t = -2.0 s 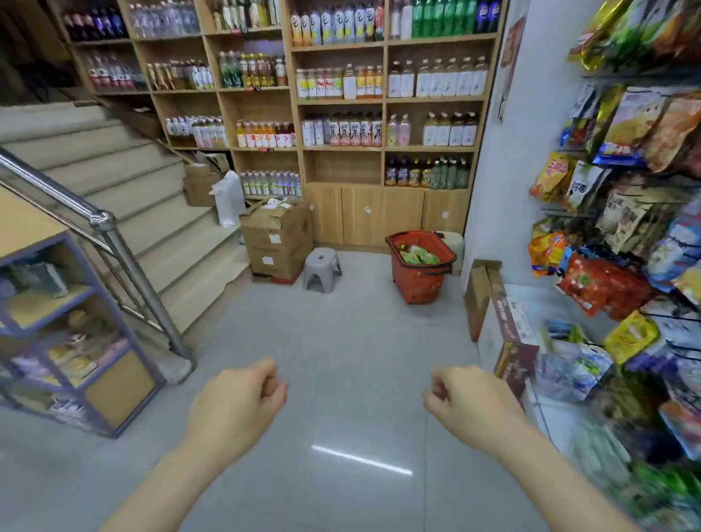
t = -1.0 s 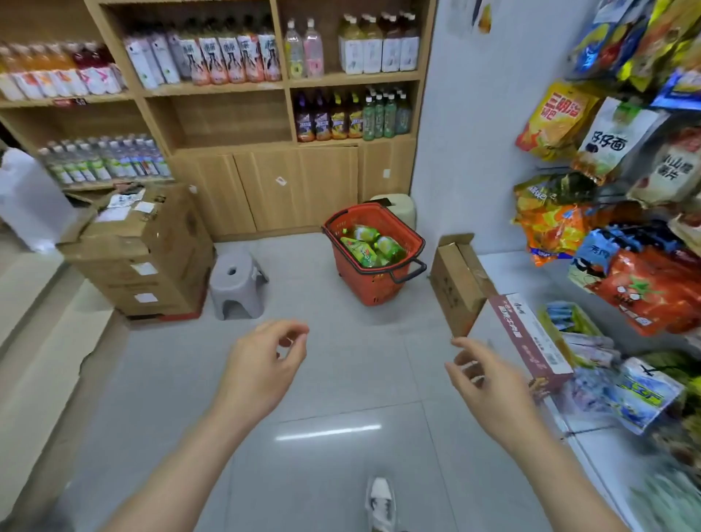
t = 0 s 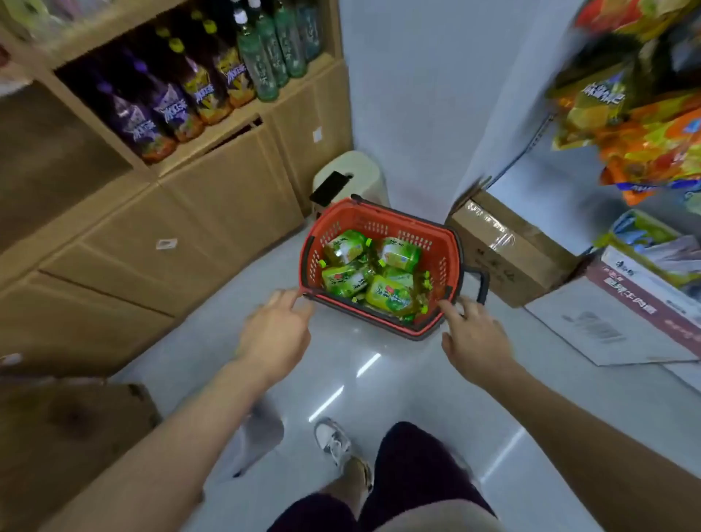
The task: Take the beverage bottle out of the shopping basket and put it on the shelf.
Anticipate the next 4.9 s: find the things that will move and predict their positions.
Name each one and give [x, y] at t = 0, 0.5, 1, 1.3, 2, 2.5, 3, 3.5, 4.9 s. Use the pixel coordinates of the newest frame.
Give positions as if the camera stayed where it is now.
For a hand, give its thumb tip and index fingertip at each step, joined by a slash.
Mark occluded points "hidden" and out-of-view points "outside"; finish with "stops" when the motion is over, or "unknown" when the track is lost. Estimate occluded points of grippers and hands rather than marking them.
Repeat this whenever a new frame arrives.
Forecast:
red shopping basket: [381, 269] [381, 269] [381, 269] [380, 271] [347, 274] [301, 274] [293, 272] stops
slim green tea bottle: hidden [356, 285] [356, 285] [356, 285] [356, 285] [356, 285] [356, 285] [356, 285] [208, 233]
large green plum tea bottle: [392, 296] [392, 296] [392, 296] [392, 296] [392, 296] [392, 296] [392, 296] [392, 296] [263, 237]
left hand: [296, 327]/[308, 307] [302, 233]/[306, 217] [313, 245]/[322, 229] [316, 232]/[321, 215] [280, 250]/[284, 248] [244, 241]/[236, 228] [247, 236]/[249, 221] [300, 302]/[316, 269] [204, 247]/[188, 210]
right hand: [445, 333]/[444, 297] [353, 263]/[370, 233] [293, 260]/[315, 242] [302, 268]/[313, 244] [263, 279]/[272, 253] [250, 305]/[268, 303] [250, 286]/[264, 276] [312, 281]/[325, 274] [227, 236]/[248, 217]

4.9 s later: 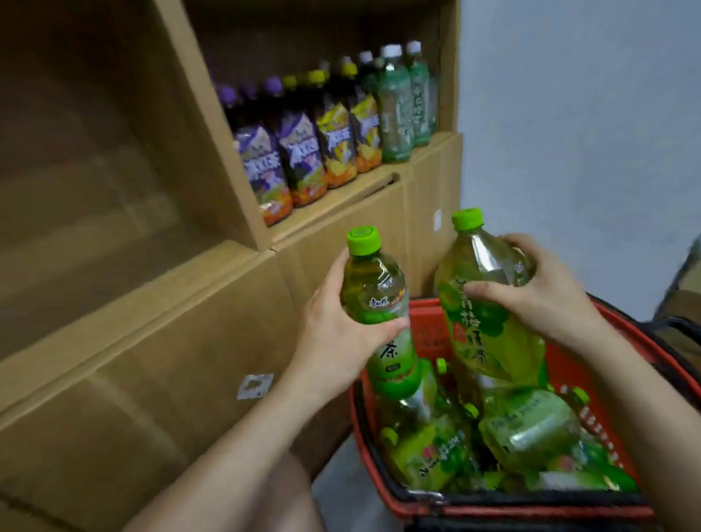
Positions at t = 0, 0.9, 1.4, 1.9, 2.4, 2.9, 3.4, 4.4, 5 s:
slim green tea bottle: [380, 315] outside outside stops
large green plum tea bottle: [490, 307] outside outside stops
large green tea bottle: [407, 385] [407, 385] [407, 385] [407, 385] [407, 385] [409, 376] [413, 386] [270, 274] [27, 263]
large green tea bottle: [493, 359] [493, 359] [493, 359] [493, 359] [493, 359] [479, 353] [466, 365] [381, 269] [136, 289]
left hand: [414, 327]/[363, 247] outside outside [328, 329]/[348, 314] [443, 379]/[407, 348] [427, 402]/[405, 359] [439, 397]/[399, 354] [274, 344]/[244, 240] outside
right hand: [458, 292]/[485, 248] outside/[28, 229] outside [435, 327]/[431, 316] [488, 379]/[498, 332] [472, 365]/[483, 329] [477, 393]/[487, 344] [370, 290]/[391, 244] [23, 292]/[120, 230]

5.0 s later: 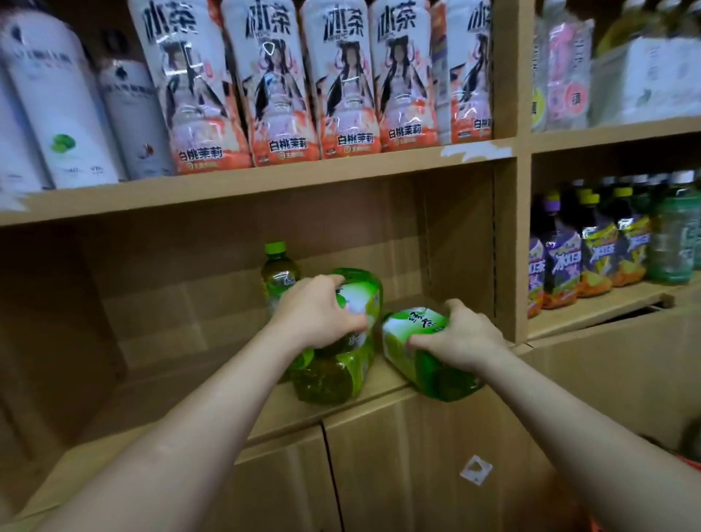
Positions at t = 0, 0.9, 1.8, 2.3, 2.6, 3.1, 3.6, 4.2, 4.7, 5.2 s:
large green tea bottle: [429, 351] [400, 341] stops
large green plum tea bottle: hidden hidden outside outside outside outside outside [513, 405] [225, 376] [232, 361]
slim green tea bottle: outside outside outside outside outside outside outside [280, 407] [178, 396] [168, 409]
left hand: [368, 318]/[345, 274] [566, 358]/[564, 341] outside outside outside outside outside [306, 430]/[290, 337] [201, 396]/[184, 362] [182, 448]/[169, 363]
right hand: [402, 338]/[444, 308] [559, 383]/[548, 341] outside outside outside outside outside [481, 378]/[496, 296] [187, 351]/[250, 294] [217, 374]/[241, 310]

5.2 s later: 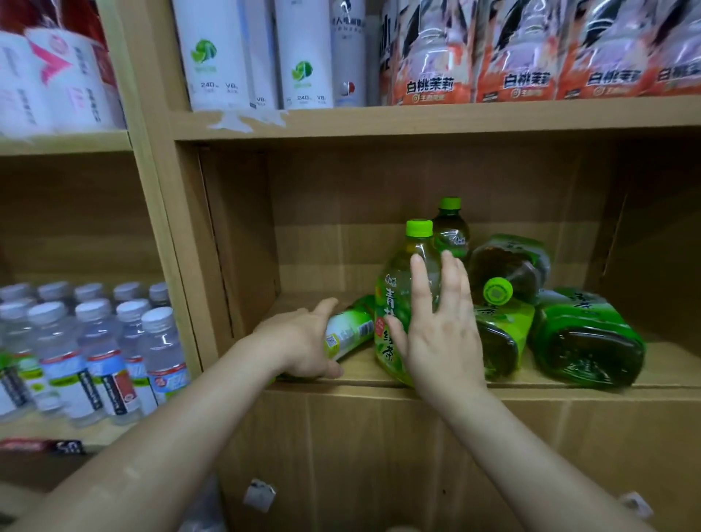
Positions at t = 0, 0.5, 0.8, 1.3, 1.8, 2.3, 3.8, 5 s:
large green tea bottle: [584, 337] [584, 337] [584, 337] [584, 337] [584, 337] [584, 337] [537, 312] [301, 279]
slim green tea bottle: [340, 332] [331, 341] [306, 307] [347, 301] [455, 280] outside [687, 287] [687, 287]
left hand: [344, 369]/[336, 293] [319, 380]/[293, 314] [323, 287]/[301, 254] [366, 295]/[343, 265] [503, 293]/[446, 245] [593, 320]/[593, 298] [583, 413]/[481, 252] [291, 315]/[281, 302]
right hand: [390, 314]/[425, 258] [363, 372]/[342, 302] [286, 347]/[311, 260] [350, 326]/[370, 245] [467, 357]/[448, 293] outside [546, 375]/[618, 269] [298, 288]/[337, 277]

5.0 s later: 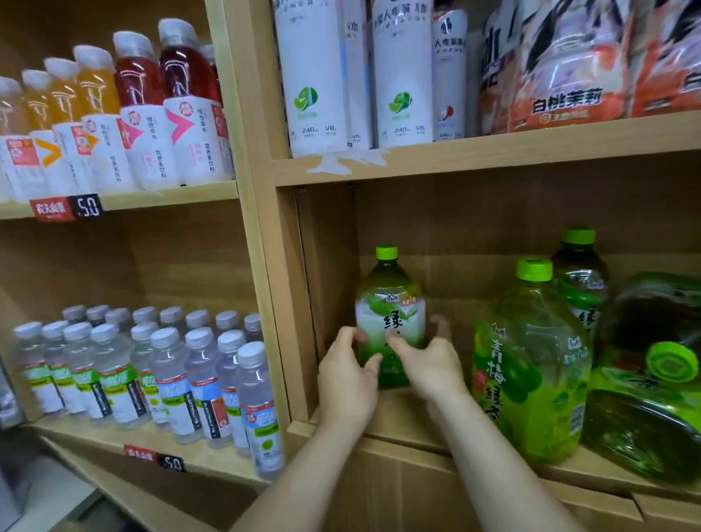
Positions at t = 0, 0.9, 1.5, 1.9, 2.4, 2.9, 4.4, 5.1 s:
large green tea bottle: [655, 324] [655, 324] [655, 324] [655, 324] [665, 325] outside [374, 345] [369, 319]
large green tea bottle: [390, 318] [379, 286] [390, 278] stops
left hand: [379, 358]/[369, 343] [392, 418]/[375, 389] [417, 422]/[399, 372] [567, 411]/[480, 301] outside/[698, 308] outside [364, 340]/[354, 274] [384, 366]/[370, 304]
right hand: [388, 329]/[429, 316] [384, 312]/[401, 304] [416, 322]/[410, 290] [629, 370]/[692, 270] [663, 377]/[696, 293] outside [364, 396]/[418, 317] [395, 338]/[392, 285]

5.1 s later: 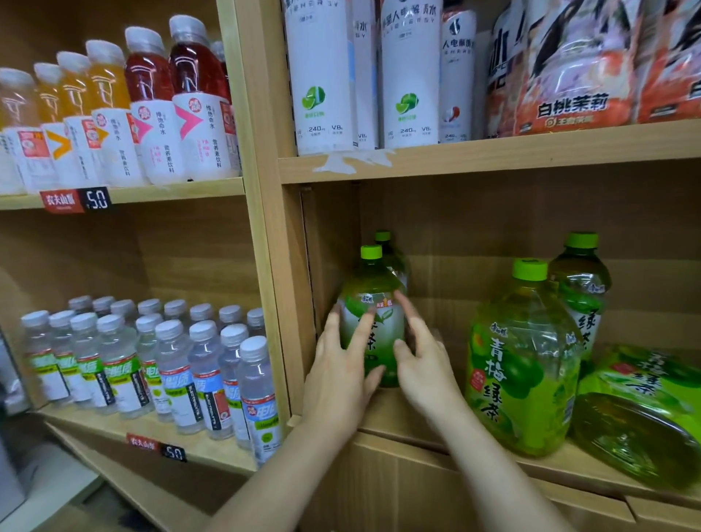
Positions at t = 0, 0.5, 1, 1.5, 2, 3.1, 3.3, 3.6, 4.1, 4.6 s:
slim green tea bottle: [578, 302] [578, 302] [578, 302] [578, 302] [585, 333] [512, 353] [428, 336] [438, 329] stops
large green plum tea bottle: [637, 415] [637, 415] [637, 415] [637, 415] [637, 415] [642, 414] [624, 425] [611, 421] [604, 357] [595, 352]
large green tea bottle: [370, 318] [372, 300] [396, 303] stops
large green plum tea bottle: [524, 360] [524, 360] [524, 360] [525, 357] [487, 321] [582, 322] stops
left hand: [384, 365]/[371, 303] [379, 365]/[369, 303] [481, 364]/[431, 302] [559, 412]/[458, 317] [517, 358]/[431, 301] [518, 372]/[489, 304] [440, 345]/[403, 293] [473, 365]/[437, 307] [605, 420]/[597, 368] [544, 385]/[496, 320]
right hand: [395, 337]/[394, 285] [386, 322]/[396, 299] [505, 342]/[496, 290] [564, 299]/[616, 256] [554, 339]/[573, 277] [675, 421]/[645, 373] [676, 437]/[617, 353] [651, 437]/[613, 376] [664, 390]/[659, 331] [592, 391]/[644, 293]

